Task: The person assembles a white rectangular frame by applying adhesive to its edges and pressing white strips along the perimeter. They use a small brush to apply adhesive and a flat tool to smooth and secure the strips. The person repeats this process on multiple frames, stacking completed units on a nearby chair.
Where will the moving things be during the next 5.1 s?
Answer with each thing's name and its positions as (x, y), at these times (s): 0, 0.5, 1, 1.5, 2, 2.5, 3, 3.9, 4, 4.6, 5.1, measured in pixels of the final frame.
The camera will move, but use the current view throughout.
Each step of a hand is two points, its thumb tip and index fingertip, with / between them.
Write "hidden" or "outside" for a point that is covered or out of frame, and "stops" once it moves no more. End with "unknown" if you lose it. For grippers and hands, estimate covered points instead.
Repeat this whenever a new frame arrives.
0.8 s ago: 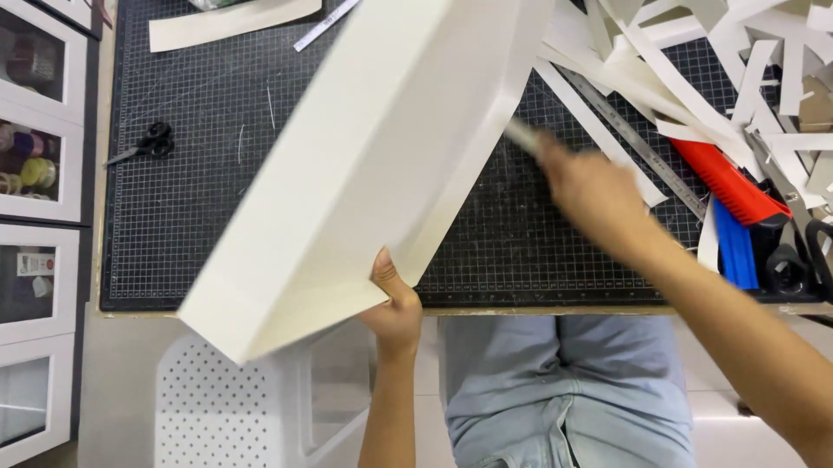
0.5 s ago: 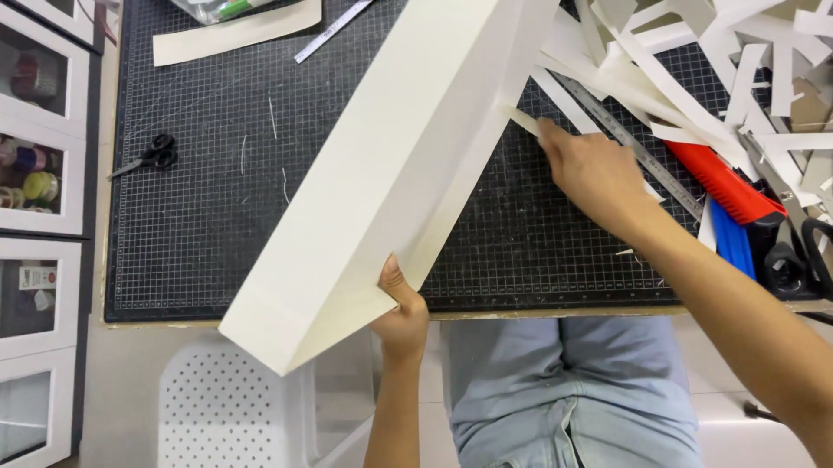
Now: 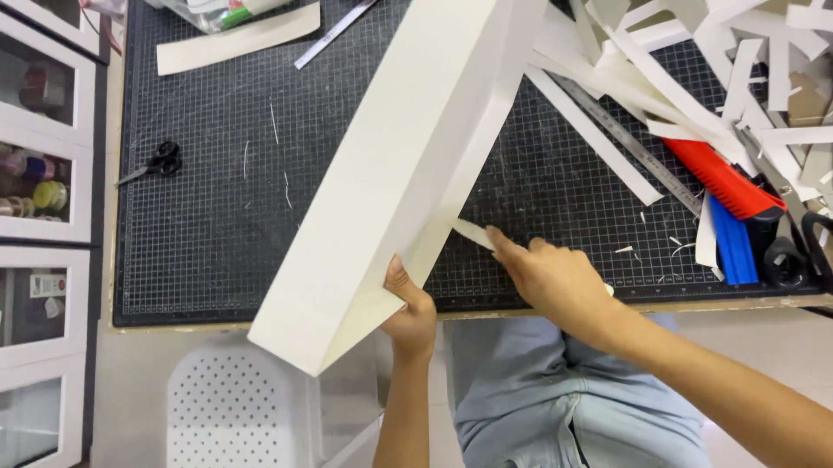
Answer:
white rectangular box tray: (401, 162) (390, 131) (387, 164) (309, 171) (285, 203) (282, 201) (303, 172) (374, 270) (371, 265) (377, 267) (379, 266)
flat white bone folder: (527, 255) (551, 201) (561, 154) (520, 275) (519, 282) (523, 267) (544, 260) (543, 334) (525, 351) (561, 331) (569, 326)
left hand: (397, 258)/(339, 252) (390, 252)/(323, 253) (392, 258)/(321, 267) (380, 250)/(324, 245) (388, 249)/(321, 256) (388, 254)/(329, 252) (355, 249)/(307, 252) (391, 334)/(366, 354) (393, 336)/(369, 355) (416, 327)/(399, 338) (415, 344)/(396, 354)
right hand: (512, 261)/(492, 234) (519, 200)/(506, 186) (544, 157)/(541, 148) (505, 287)/(485, 269) (509, 285)/(483, 265) (507, 275)/(480, 254) (529, 262)/(515, 238) (531, 351)/(536, 314) (523, 362)/(505, 334) (561, 341)/(565, 303) (566, 337)/(544, 311)

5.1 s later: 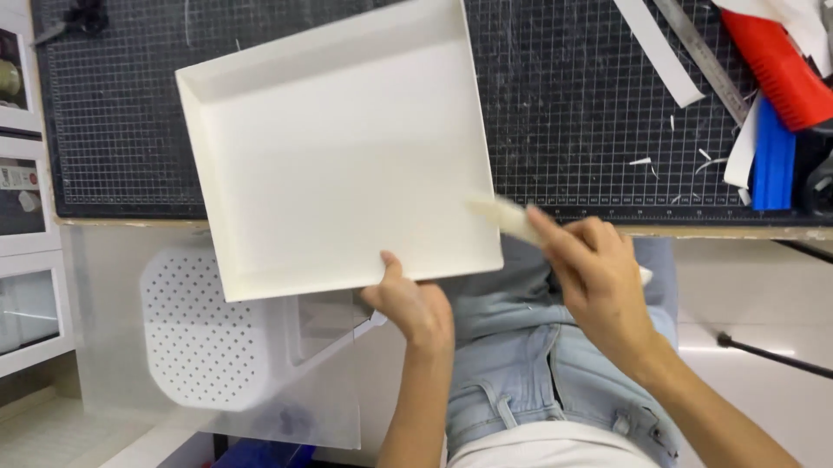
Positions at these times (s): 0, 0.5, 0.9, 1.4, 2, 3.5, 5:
white rectangular box tray: (345, 159) (342, 171) (338, 170) (345, 148) (378, 94) (362, 165) (76, 433)
flat white bone folder: (557, 239) (536, 51) (501, 10) outside (643, 178) (573, 46) (672, 85)
left hand: (383, 249)/(363, 260) (382, 264)/(374, 286) (376, 262)/(364, 273) (341, 251)/(299, 235) outside (413, 286)/(415, 301) (184, 457)/outside
right hand: (551, 251)/(531, 220) (534, 42)/(492, 15) (506, 12)/(485, 6) outside (635, 198)/(655, 134) (582, 59)/(557, 14) (709, 131)/(705, 107)

